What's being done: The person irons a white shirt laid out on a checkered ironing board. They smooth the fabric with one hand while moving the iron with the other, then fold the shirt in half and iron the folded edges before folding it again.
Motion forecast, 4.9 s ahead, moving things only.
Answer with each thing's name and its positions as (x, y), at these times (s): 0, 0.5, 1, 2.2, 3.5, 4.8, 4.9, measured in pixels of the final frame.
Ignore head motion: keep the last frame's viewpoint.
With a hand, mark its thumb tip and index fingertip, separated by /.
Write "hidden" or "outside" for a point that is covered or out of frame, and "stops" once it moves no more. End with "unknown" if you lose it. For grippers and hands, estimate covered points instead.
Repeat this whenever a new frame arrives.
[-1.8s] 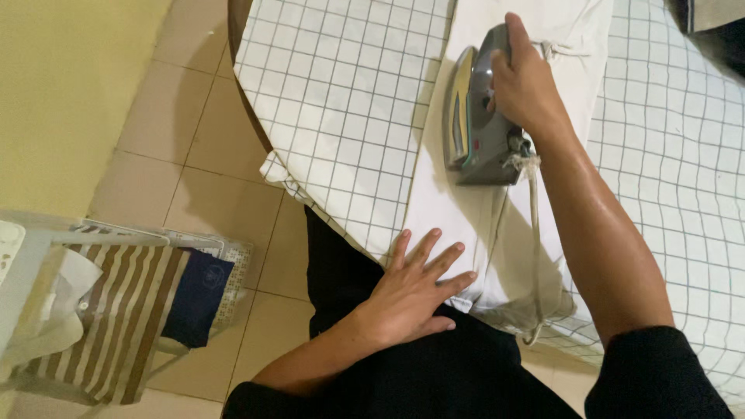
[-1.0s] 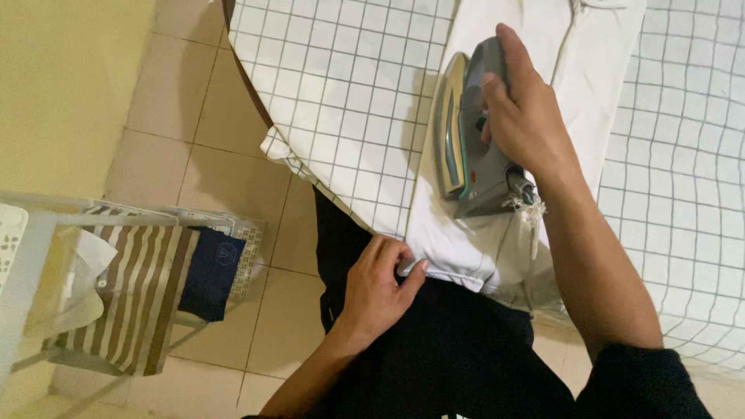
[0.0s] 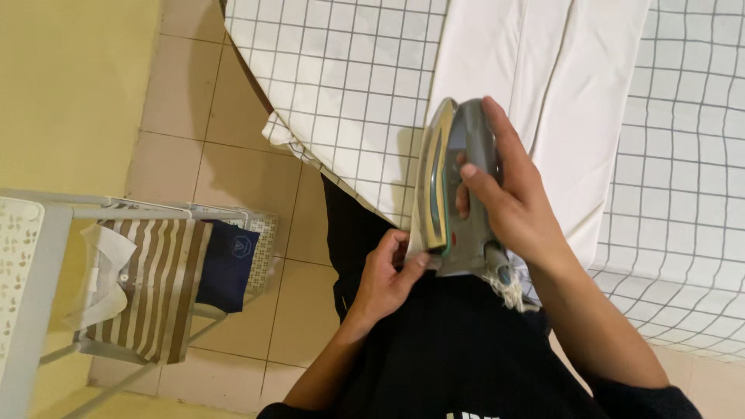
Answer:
grey clothes iron: (463, 189) (475, 196) (494, 164) (472, 286) (574, 334) (679, 300) (675, 302)
white shirt: (538, 58) (555, 60) (555, 96) (546, 121) (599, 74) (598, 57) (595, 54)
left hand: (420, 251)/(411, 257) (414, 251)/(411, 264) (428, 283)/(426, 271) (398, 269)/(422, 257) (469, 258)/(475, 235) (560, 167)/(566, 158) (558, 166)/(561, 160)
right hand: (468, 157)/(487, 90) (484, 169)/(504, 102) (509, 139)/(539, 74) (451, 282)/(466, 210) (584, 326)/(610, 251) (694, 290)/(704, 229) (686, 292)/(699, 232)

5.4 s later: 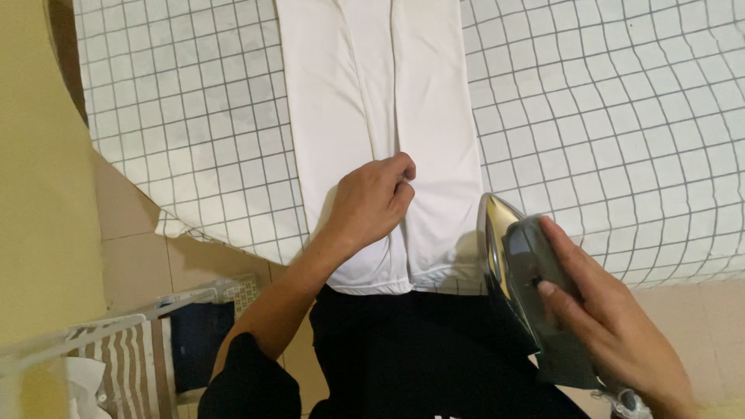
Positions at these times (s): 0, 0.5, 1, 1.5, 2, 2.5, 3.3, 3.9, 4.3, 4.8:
grey clothes iron: (536, 291) (542, 244) (449, 123) (445, 122) (652, 75) (662, 141) (626, 135) stops
white shirt: (378, 93) (377, 90) (358, 84) (360, 91) (359, 94) (376, 84) (386, 78) (377, 69) (378, 62) (375, 59)
left hand: (402, 184)/(405, 179) (469, 296)/(466, 275) (445, 285)/(449, 262) (438, 291)/(446, 266) (438, 296)/(445, 268) (434, 112)/(433, 107) outside outside outside outside
right hand: (541, 282)/(544, 218) (556, 231)/(562, 161) (449, 80)/(460, 17) (453, 81)/(460, 17) (667, 97)/(661, 105) (648, 173)/(669, 170) outside outside stops

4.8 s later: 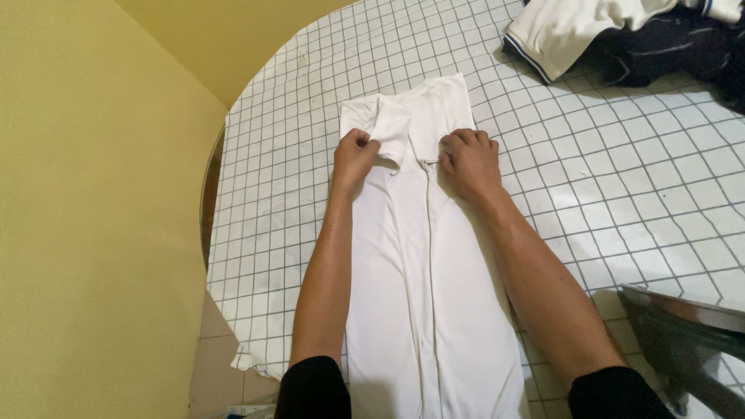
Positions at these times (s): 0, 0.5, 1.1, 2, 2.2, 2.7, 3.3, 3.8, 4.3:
left hand: (376, 145)/(372, 145) (368, 151)/(363, 157) (370, 113)/(366, 127) (365, 146)/(354, 155) (362, 159)/(356, 164) (387, 111)/(385, 104) (396, 107)/(390, 105) (371, 100)/(366, 99) (359, 108)/(350, 105)
right hand: (445, 157)/(443, 143) (444, 156)/(441, 144) (441, 159)/(439, 146) (443, 160)/(439, 149) (443, 160)/(440, 147) (387, 175)/(383, 164) (393, 178)/(384, 168) stops

